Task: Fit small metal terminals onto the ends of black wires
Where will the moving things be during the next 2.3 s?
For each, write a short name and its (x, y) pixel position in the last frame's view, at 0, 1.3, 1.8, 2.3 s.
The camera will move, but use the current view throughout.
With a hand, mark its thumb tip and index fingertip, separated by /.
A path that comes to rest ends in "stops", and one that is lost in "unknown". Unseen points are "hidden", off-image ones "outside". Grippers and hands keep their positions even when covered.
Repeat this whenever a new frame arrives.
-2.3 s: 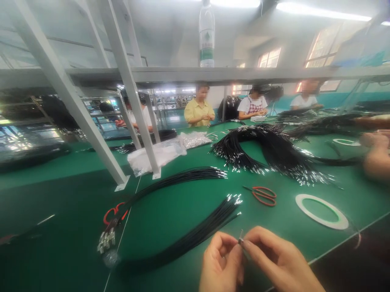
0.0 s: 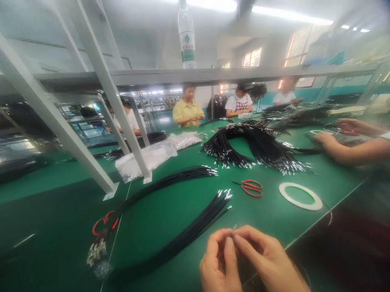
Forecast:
black wire: (233, 234) hidden hidden (231, 244)

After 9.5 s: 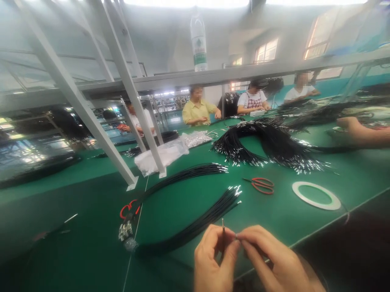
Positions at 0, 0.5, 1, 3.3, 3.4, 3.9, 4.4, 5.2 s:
black wire: (223, 236) (227, 237) (233, 232) (240, 228) (241, 227) (234, 230) (231, 240) (230, 243)
small metal terminal: (236, 236) (238, 237) (239, 228) hidden hidden (236, 225) stops
left hand: (238, 238)/(237, 243) (239, 239)/(238, 249) (234, 231)/(245, 244) (235, 238)/(240, 229) (232, 237)/(238, 228) (235, 231)/(236, 231) (231, 233)/(236, 237) (235, 234)/(226, 230)
right hand: (242, 240)/(235, 243) (244, 239)/(239, 247) (242, 231)/(237, 235) (240, 228)/(239, 239) (241, 228)/(238, 237) (240, 228)/(236, 238) stops

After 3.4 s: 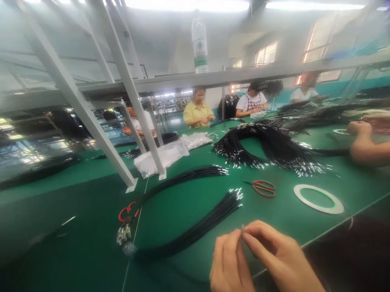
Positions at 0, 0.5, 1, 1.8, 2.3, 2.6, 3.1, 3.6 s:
black wire: (242, 232) (236, 234) (232, 245) (231, 248) (231, 238) (229, 239) (228, 242) (226, 248)
small metal terminal: hidden (238, 230) (236, 233) (237, 232) (233, 232) (230, 230) (228, 232) (224, 237)
left hand: (234, 242)/(239, 232) (237, 236)/(238, 236) (232, 238)/(237, 242) (236, 239)/(227, 235) (233, 237)/(232, 242) (230, 237)/(232, 245) (225, 237)/(230, 257) (225, 239)/(229, 257)
right hand: (242, 233)/(239, 242) (241, 233)/(237, 243) (243, 238)/(236, 246) (241, 236)/(237, 244) (237, 236)/(234, 247) (234, 234)/(231, 246) (231, 234)/(229, 247) (225, 238)/(230, 252)

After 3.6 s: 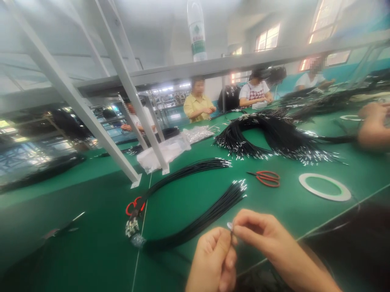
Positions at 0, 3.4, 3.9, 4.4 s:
black wire: (232, 237) hidden (247, 223) (255, 215)
small metal terminal: (230, 226) hidden hidden (254, 225)
left hand: (230, 228)/(235, 245) (219, 204)/(226, 211) (240, 219)/(246, 216) (249, 213)/(248, 217)

